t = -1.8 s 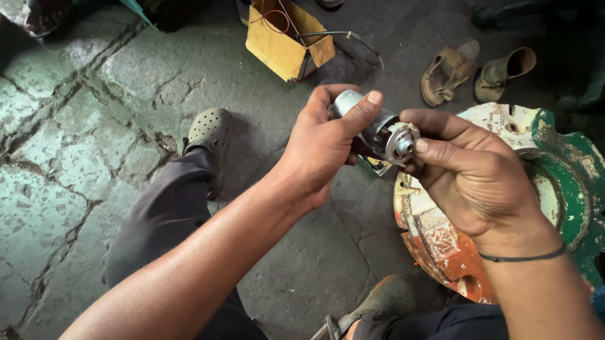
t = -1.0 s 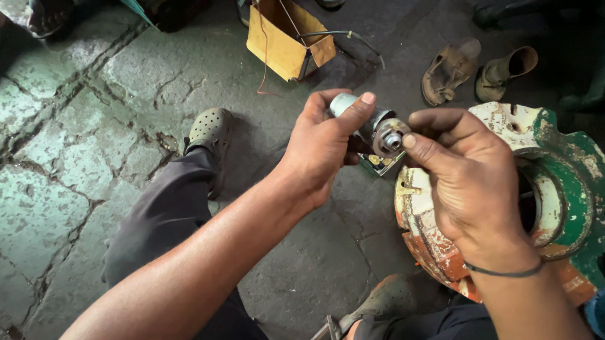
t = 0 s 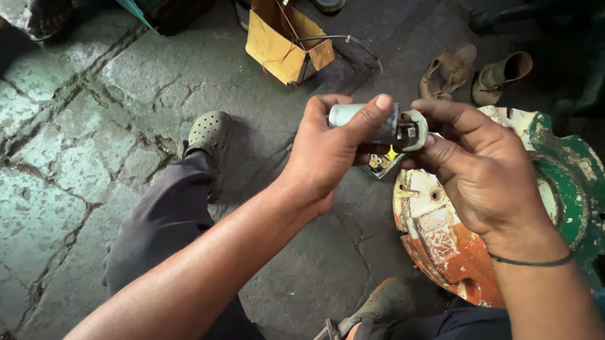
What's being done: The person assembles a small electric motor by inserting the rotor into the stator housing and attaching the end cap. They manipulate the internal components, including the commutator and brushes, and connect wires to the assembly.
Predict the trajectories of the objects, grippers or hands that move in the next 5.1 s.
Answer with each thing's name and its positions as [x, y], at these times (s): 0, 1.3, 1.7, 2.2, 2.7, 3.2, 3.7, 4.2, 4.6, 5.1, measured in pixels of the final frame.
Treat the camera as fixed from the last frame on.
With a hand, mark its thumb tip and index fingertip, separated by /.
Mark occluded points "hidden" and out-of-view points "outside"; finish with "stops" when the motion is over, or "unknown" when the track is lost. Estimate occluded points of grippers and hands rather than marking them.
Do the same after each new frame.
silver cylindrical motor housing: [364, 123] [377, 113] [381, 115] [393, 117] [387, 111] [389, 113] [388, 111] [385, 109] [386, 110] [388, 115]
round motor end cap with white brush holder: [412, 130] [426, 119] [427, 120] [437, 119] [436, 115] [443, 112] [442, 114] [439, 114] [438, 115] [432, 120]
left hand: [379, 99]/[353, 104] [388, 114]/[358, 87] [392, 118]/[363, 86] [398, 133]/[380, 85] [395, 124]/[369, 84] [400, 121]/[371, 83] [399, 120]/[370, 79] [398, 118]/[367, 79] [397, 119]/[367, 80] [398, 122]/[370, 84]
right hand: [430, 137]/[420, 110] [452, 115]/[424, 113] [456, 111]/[429, 110] [464, 106]/[435, 118] [462, 113]/[437, 93] [465, 118]/[446, 86] [460, 122]/[445, 91] [460, 121]/[445, 92] [458, 121]/[442, 94] [438, 128]/[434, 99]

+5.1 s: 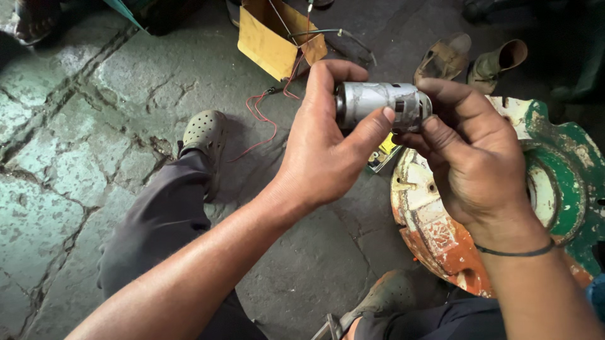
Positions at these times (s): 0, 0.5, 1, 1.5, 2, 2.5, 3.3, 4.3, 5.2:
silver cylindrical motor housing: [378, 106] [374, 107] [375, 111] [379, 111] [383, 109] [384, 113] [384, 113] [387, 120] [387, 122]
left hand: [389, 113]/[359, 74] [379, 108]/[359, 88] [379, 111]/[358, 94] [388, 115]/[358, 85] [395, 118]/[359, 80] [395, 125]/[360, 87] [402, 127]/[353, 101] [398, 127]/[364, 123] [406, 143]/[359, 112]
right hand: [430, 118]/[425, 88] [427, 117]/[430, 85] [424, 123]/[434, 100] [428, 111]/[440, 92] [429, 109]/[437, 89] [429, 110]/[437, 89] [428, 112]/[444, 93] [436, 110]/[444, 95] [442, 120]/[448, 87]

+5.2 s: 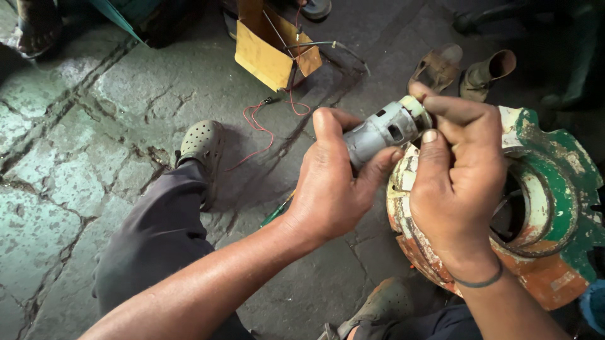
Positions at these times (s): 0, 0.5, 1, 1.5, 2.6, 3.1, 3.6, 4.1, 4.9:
silver cylindrical motor housing: [378, 134] [371, 132] [372, 134] [377, 139] [372, 133] [371, 135] [369, 148] [372, 143] [378, 139]
round motor end cap with white brush holder: [416, 113] [413, 115] [414, 117] [421, 123] [415, 114] [414, 111] [415, 131] [422, 135] [423, 131]
left hand: [396, 154]/[351, 124] [389, 156]/[347, 117] [383, 140]/[356, 125] [375, 137]/[361, 135] [386, 154]/[353, 120] [368, 129]/[355, 130] [350, 105]/[380, 154] [352, 113]/[379, 151] [379, 125]/[369, 137]
right hand: [429, 132]/[432, 102] [422, 132]/[432, 106] [423, 131]/[423, 101] [425, 139]/[425, 101] [421, 131]/[430, 101] [424, 126]/[431, 97] [427, 153]/[424, 119] [436, 149]/[427, 112] [438, 132]/[421, 111]

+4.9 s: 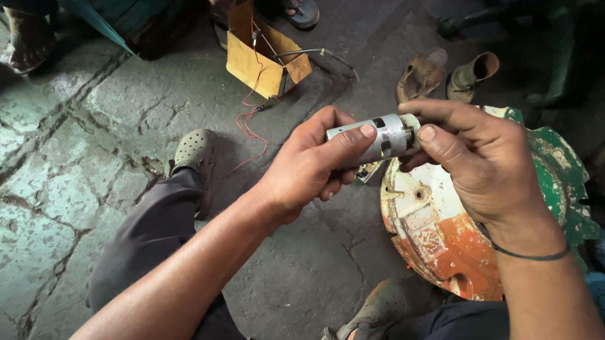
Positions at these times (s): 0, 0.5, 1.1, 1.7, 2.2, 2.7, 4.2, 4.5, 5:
silver cylindrical motor housing: [367, 141] [326, 116] [328, 149] [338, 154] [339, 161] [350, 164] [353, 158] [352, 157] [346, 149]
round motor end cap with white brush holder: [410, 131] [451, 121] [387, 142] [384, 146] [376, 139] [387, 138] [381, 136] [381, 135] [376, 131]
left hand: [366, 127]/[358, 138] [314, 90]/[321, 113] [376, 142]/[355, 128] [373, 149]/[371, 127] [379, 150]/[367, 139] [379, 152]/[370, 136] [373, 154]/[359, 147] [373, 153]/[365, 139] [366, 143]/[361, 134]
right hand: [424, 132]/[408, 112] [455, 133]/[438, 93] [410, 146]/[384, 120] [397, 146]/[385, 128] [394, 142]/[381, 126] [402, 133]/[391, 119] [389, 135]/[394, 120] [388, 135]/[396, 125] [387, 139]/[385, 125]

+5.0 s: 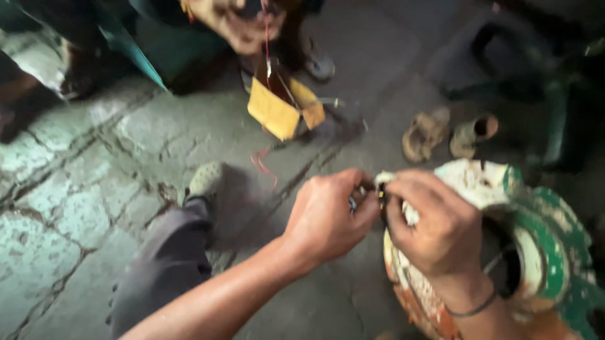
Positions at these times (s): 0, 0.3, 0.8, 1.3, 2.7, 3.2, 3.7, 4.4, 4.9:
silver cylindrical motor housing: [355, 199] [345, 207] [345, 208] hidden hidden hidden hidden [358, 184] [362, 165]
round motor end cap with white brush holder: [383, 186] [376, 197] [379, 202] [377, 196] hidden hidden [391, 212] [407, 176] [392, 186]
left hand: [374, 195]/[369, 187] [365, 202]/[363, 196] [368, 202]/[362, 200] [364, 187]/[364, 195] [88, 328]/[47, 330] outside [52, 299]/[28, 313] [359, 146]/[363, 165] [363, 141]/[355, 153]
right hand: [392, 193]/[391, 182] [383, 214]/[383, 198] [371, 230]/[379, 204] [375, 217]/[382, 193] unknown

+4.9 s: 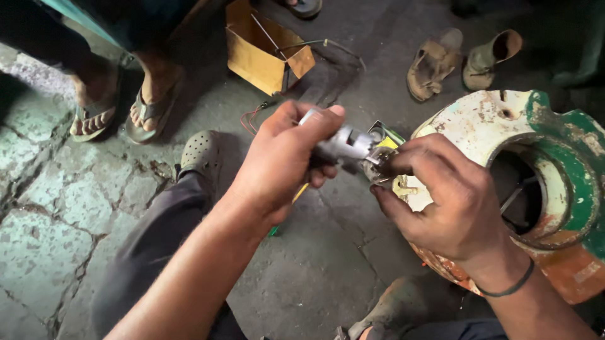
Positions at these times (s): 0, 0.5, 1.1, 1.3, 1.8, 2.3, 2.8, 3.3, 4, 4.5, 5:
silver cylindrical motor housing: [338, 140] [341, 138] [344, 135] [343, 136] [340, 142] [347, 145] [347, 150] [347, 155] [353, 162] [354, 161] [363, 194]
round motor end cap with white brush holder: [380, 164] [387, 149] [390, 145] [389, 145] [387, 143] [389, 138] [389, 144] [393, 145] [400, 147] [411, 145] [411, 147]
left hand: [335, 108]/[329, 122] [355, 135]/[324, 110] [356, 135]/[328, 106] [354, 133]/[326, 109] [342, 135]/[319, 122] [368, 149]/[320, 120] [366, 160]/[322, 128] [362, 178]/[330, 134] [367, 184]/[329, 142] [368, 188]/[331, 142] [362, 215]/[369, 172]
right hand: [381, 187]/[394, 163] [374, 170]/[393, 150] [376, 165]/[397, 144] [374, 165]/[396, 142] [376, 163]/[398, 144] [374, 156]/[393, 144] [375, 162]/[391, 148] [379, 170]/[395, 150] [384, 170]/[421, 145] [425, 167]/[423, 118] [431, 154]/[418, 126]

